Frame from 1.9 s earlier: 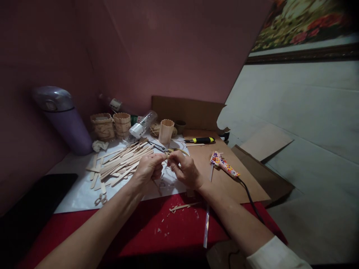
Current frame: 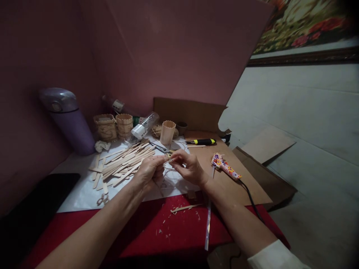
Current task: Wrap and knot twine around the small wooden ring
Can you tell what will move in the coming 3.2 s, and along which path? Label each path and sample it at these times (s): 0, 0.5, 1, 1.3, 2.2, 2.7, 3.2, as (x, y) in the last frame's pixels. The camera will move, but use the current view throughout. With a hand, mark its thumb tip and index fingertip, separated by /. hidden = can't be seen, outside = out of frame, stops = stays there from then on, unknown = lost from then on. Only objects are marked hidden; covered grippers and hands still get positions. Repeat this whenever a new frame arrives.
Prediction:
left hand: (170, 158)/(161, 162) (172, 158)/(168, 161) (173, 158)/(169, 160) (173, 158)/(169, 161) (176, 160)/(170, 166) (169, 156)/(168, 159) (167, 160)/(169, 159)
right hand: (171, 164)/(171, 160) (173, 161)/(173, 161) (172, 158)/(174, 159) (173, 156)/(173, 157) (173, 162)/(172, 163) (173, 158)/(173, 159) (171, 158)/(172, 160)

